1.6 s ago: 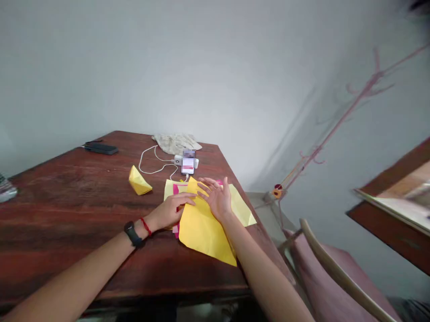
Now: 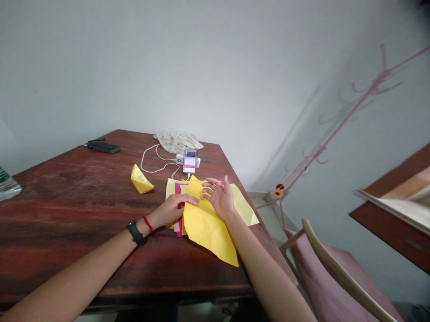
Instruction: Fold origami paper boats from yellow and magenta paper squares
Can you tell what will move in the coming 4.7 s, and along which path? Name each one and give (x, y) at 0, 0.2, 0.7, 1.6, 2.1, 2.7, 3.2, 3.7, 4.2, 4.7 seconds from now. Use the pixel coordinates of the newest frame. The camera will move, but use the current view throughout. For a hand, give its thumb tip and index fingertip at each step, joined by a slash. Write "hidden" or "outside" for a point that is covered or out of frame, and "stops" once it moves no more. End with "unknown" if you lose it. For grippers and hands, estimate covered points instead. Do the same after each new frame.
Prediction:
golden yellow paper sheet: (206, 223) (205, 225) (205, 226) (202, 214) (202, 202) (197, 188) (196, 190) (190, 190) stops
left hand: (194, 210)/(199, 208) (194, 212)/(199, 211) (194, 214)/(200, 213) (189, 202)/(193, 199) (185, 193)/(185, 194) (181, 185)/(178, 182) (180, 187)/(172, 180) (177, 189)/(172, 179) (179, 187)/(171, 176) (187, 195)/(181, 176)
right hand: (225, 176)/(209, 181) (224, 176)/(207, 181) (222, 176)/(207, 183) (218, 178)/(212, 183) (220, 177)/(216, 183) (234, 176)/(218, 180) (233, 178)/(226, 175) (202, 193)/(198, 189) (186, 207)/(190, 190) (189, 200)/(195, 183)

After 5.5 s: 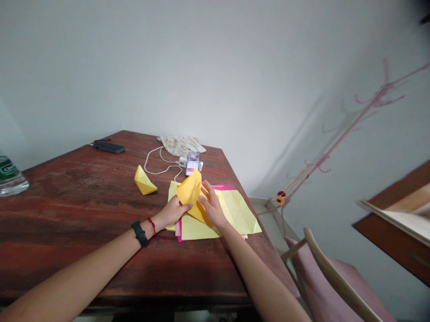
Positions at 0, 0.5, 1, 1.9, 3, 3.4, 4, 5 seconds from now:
golden yellow paper sheet: (193, 195) (197, 202) (197, 205) (200, 201) (201, 202) (200, 202) (201, 201) (204, 199)
left hand: (194, 206)/(195, 195) (189, 195)/(189, 189) (190, 194)/(190, 189) (192, 196)/(192, 191) (192, 197)/(192, 193) (192, 197)/(192, 194) (190, 195)/(186, 186) (187, 201)/(196, 197)
right hand: (201, 196)/(204, 181) (211, 188)/(210, 184) (208, 189)/(208, 192) (212, 188)/(212, 190) (213, 188)/(212, 190) (213, 187)/(212, 190) (214, 188)/(214, 191) (215, 188)/(216, 192)

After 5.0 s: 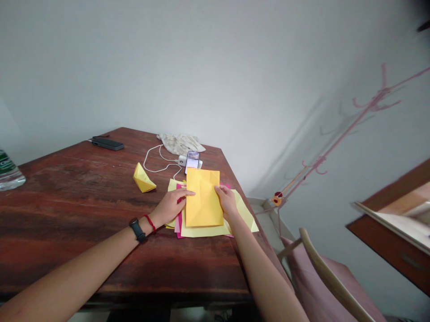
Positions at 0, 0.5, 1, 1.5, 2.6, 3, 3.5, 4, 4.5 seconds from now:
golden yellow paper sheet: (204, 198) (203, 201) (202, 203) (201, 193) (194, 193) (196, 189) (197, 182) stops
left hand: (186, 199)/(196, 196) (186, 205)/(198, 203) (185, 209)/(199, 204) unknown
right hand: (215, 187)/(215, 191) (213, 188)/(213, 191) (212, 189)/(212, 191) (211, 189)/(211, 191) (206, 197)/(209, 190) (206, 196)/(209, 190) (207, 192)/(209, 192) stops

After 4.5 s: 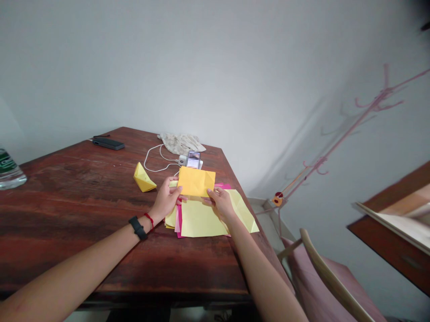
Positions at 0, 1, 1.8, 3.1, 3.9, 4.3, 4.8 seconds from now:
golden yellow paper sheet: (197, 182) (197, 182) (195, 190) stops
left hand: (184, 187)/(179, 181) (183, 183)/(184, 186) (185, 191)/(183, 189) (186, 191)/(184, 190) stops

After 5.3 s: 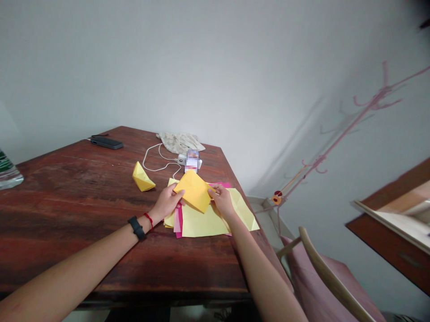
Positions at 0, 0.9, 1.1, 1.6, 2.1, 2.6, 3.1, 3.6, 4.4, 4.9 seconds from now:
golden yellow paper sheet: (194, 191) (194, 191) (194, 191) (195, 190) (194, 191) (194, 190) (196, 190) (199, 190) (197, 182) (197, 183)
left hand: (187, 192)/(185, 192) (187, 192)/(185, 191) (187, 192)/(185, 191) (187, 192)/(186, 190) (186, 192)/(181, 179) (186, 193)/(182, 178) (186, 193)/(183, 177) (189, 195)/(187, 188) (187, 192)/(187, 191) (184, 197)/(188, 194)
right hand: (208, 189)/(208, 190) (208, 189)/(208, 190) (208, 189)/(209, 190) (208, 189)/(209, 189) (208, 188)/(210, 189) (209, 188)/(210, 188) (210, 187)/(212, 187) (214, 185)/(213, 186) (216, 184)/(220, 176) (197, 200)/(195, 195)

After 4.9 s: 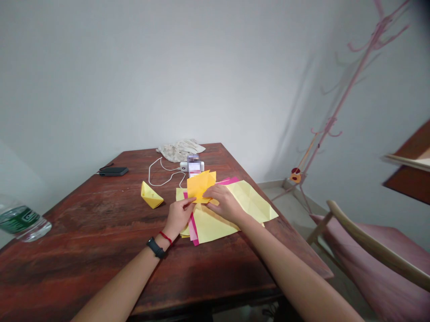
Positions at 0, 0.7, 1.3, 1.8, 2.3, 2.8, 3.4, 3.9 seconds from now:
golden yellow paper sheet: (201, 187) (201, 190) (203, 193) stops
left hand: (193, 204)/(196, 200) (201, 210)/(200, 202) (203, 212)/(204, 212) (202, 214)/(204, 209) (198, 209)/(193, 185) (195, 205)/(192, 188) (197, 207)/(202, 202) (193, 209)/(198, 199)
right hand: (205, 204)/(201, 200) (206, 211)/(203, 212) (212, 209)/(212, 212) (213, 202)/(212, 194) (212, 204)/(211, 205) (212, 204)/(212, 207) (204, 215)/(204, 202) (220, 209)/(207, 203)

